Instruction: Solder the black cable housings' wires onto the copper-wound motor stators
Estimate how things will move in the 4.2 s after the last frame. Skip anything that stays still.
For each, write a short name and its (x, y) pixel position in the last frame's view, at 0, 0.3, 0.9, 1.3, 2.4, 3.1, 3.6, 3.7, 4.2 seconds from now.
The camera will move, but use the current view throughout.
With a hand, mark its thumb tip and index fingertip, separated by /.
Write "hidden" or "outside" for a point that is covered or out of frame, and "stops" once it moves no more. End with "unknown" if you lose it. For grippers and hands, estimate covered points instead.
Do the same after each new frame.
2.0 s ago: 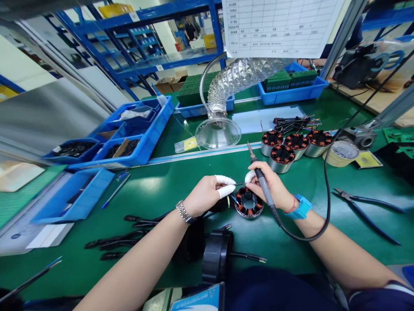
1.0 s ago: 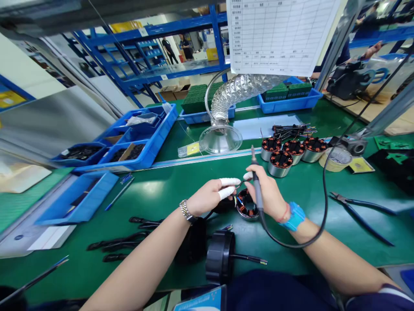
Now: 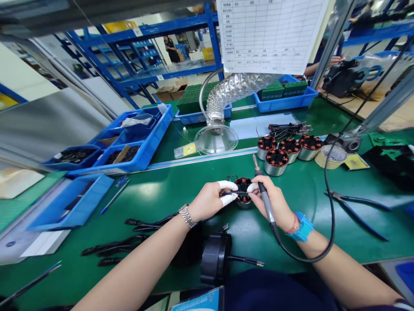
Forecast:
soldering iron: (265, 195) (261, 195) (260, 196) (256, 193) (268, 201) (266, 203) (265, 203) (278, 202) (268, 191)
black cable housing with cord: hidden hidden hidden hidden hidden (213, 190) (219, 187) (221, 205) (225, 199)
left hand: (236, 197)/(239, 191) (239, 195)/(240, 194) (240, 196)/(242, 192) (237, 198)/(241, 188) (242, 201)/(246, 196) (245, 200)/(249, 195) (240, 204)/(247, 198) (226, 199)/(233, 194) (153, 228)/(166, 212)
right hand: (251, 196)/(251, 184) (248, 196)/(247, 182) (250, 194)/(248, 184) (249, 190)/(247, 178) (255, 201)/(255, 190) (254, 200)/(253, 190) (256, 198)/(254, 188) (263, 198)/(264, 186) (263, 202)/(252, 188)

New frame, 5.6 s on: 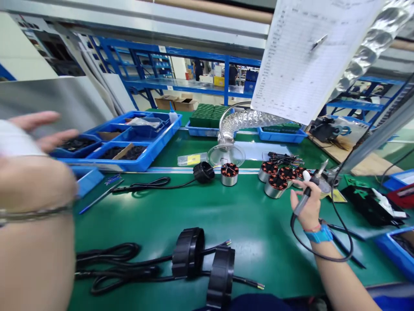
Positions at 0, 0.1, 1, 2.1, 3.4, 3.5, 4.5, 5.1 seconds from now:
soldering iron: (307, 194) (298, 192) (291, 224) (267, 226) (282, 224) (283, 224) (285, 225) (293, 226)
copper-wound motor stator: (276, 186) (276, 186) (276, 186) (250, 218) (257, 219) (257, 219) (263, 222) (253, 215)
right hand: (292, 192)/(302, 182) (288, 192)/(294, 179) (272, 231)/(283, 210) (251, 233)/(263, 210) (265, 229)/(277, 208) (267, 229)/(279, 208) (269, 230)/(280, 209) (274, 228)/(290, 209)

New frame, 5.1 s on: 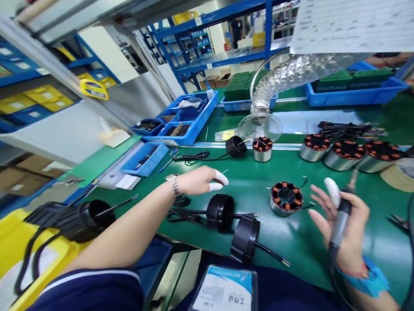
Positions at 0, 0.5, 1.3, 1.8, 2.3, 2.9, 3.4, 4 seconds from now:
soldering iron: (342, 220) (316, 217) (270, 211) (267, 210) (265, 217) (266, 215) (272, 213) (269, 212)
black cable housing with cord: (220, 213) (221, 211) (212, 203) (220, 200) (226, 198) (224, 208) (224, 214) (225, 222)
left hand: (221, 189)/(226, 189) (208, 213)/(215, 212) (215, 204)/(219, 205) (207, 199)/(214, 200) (239, 214)/(245, 212) (215, 207)/(227, 190) (246, 214)/(247, 212) (240, 207)/(241, 216)

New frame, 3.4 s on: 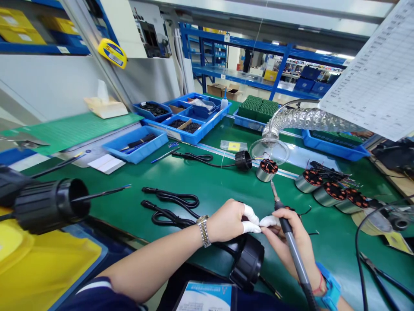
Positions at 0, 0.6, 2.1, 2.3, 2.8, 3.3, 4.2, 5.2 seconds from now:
soldering iron: (289, 235) (289, 233) (284, 225) (287, 225) (298, 230) (318, 254) (346, 258) (340, 254)
black cable housing with cord: (236, 228) (236, 236) (241, 228) (242, 228) (250, 225) (254, 220) (256, 224) (256, 225)
left hand: (262, 232)/(260, 229) (257, 224)/(254, 233) (258, 213)/(254, 220) (259, 213)/(256, 219) (269, 211)/(265, 217) (272, 207)/(268, 215) (274, 210)/(270, 217) (274, 209)/(271, 217)
right hand: (265, 230)/(273, 216) (265, 226)/(273, 217) (266, 217)/(268, 207) (271, 217)/(272, 208) (282, 217)/(285, 209) (299, 242)/(300, 234) (325, 246)/(321, 235) (317, 241)/(313, 231)

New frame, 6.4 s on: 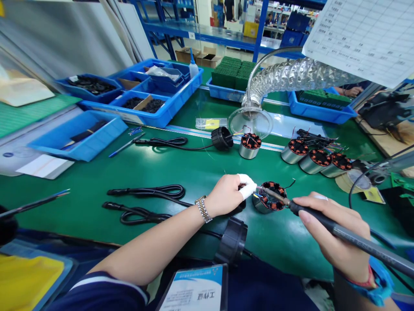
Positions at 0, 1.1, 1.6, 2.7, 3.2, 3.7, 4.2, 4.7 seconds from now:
soldering iron: (323, 222) (329, 218) (327, 221) (284, 216) (286, 214) (286, 215) (305, 211) (325, 216)
copper-wound motor stator: (270, 197) (270, 197) (270, 197) (266, 198) (267, 199) (267, 198) (270, 200) (278, 203)
black cable housing with cord: (237, 206) (237, 206) (237, 207) (230, 207) (223, 192) (223, 191) (241, 215) (255, 215)
left hand: (255, 187)/(252, 196) (256, 187)/(253, 195) (256, 187)/(253, 196) (237, 194)/(240, 193) (254, 202)/(257, 201) (257, 207)/(263, 205) (269, 198)/(266, 205) (289, 203)/(280, 210)
right hand: (302, 214)/(296, 204) (309, 217)/(312, 201) (302, 213)/(305, 203) (264, 206)/(264, 197) (262, 204)/(265, 194) (264, 206)/(265, 200) (282, 204)/(290, 191) (301, 208)/(307, 195)

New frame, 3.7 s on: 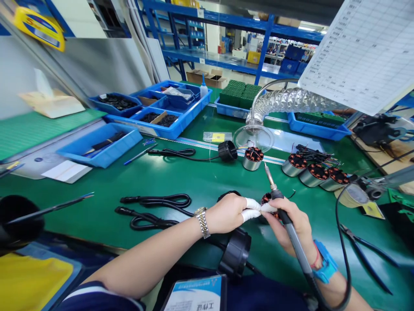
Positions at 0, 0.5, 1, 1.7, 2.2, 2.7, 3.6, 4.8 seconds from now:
soldering iron: (287, 221) (303, 218) (323, 225) (352, 238) (368, 263) (367, 262) (360, 254) (359, 246)
copper-wound motor stator: (269, 207) (273, 209) (281, 213) (286, 209) stops
black cable housing with cord: (230, 199) (247, 221) (258, 222) (264, 223) (259, 218) (259, 215) (254, 206) (253, 205)
left hand: (260, 214)/(266, 213) (272, 206)/(268, 213) (289, 212)/(281, 218) (292, 210)/(282, 217) (288, 210)/(281, 219) (288, 210)/(281, 219) stops
right hand: (267, 214)/(268, 207) (283, 211)/(290, 199) (301, 217)/(305, 205) (326, 231)/(329, 220) (347, 253)/(345, 240) (343, 250)/(339, 237) (337, 245)/(332, 233) (337, 237)/(330, 227)

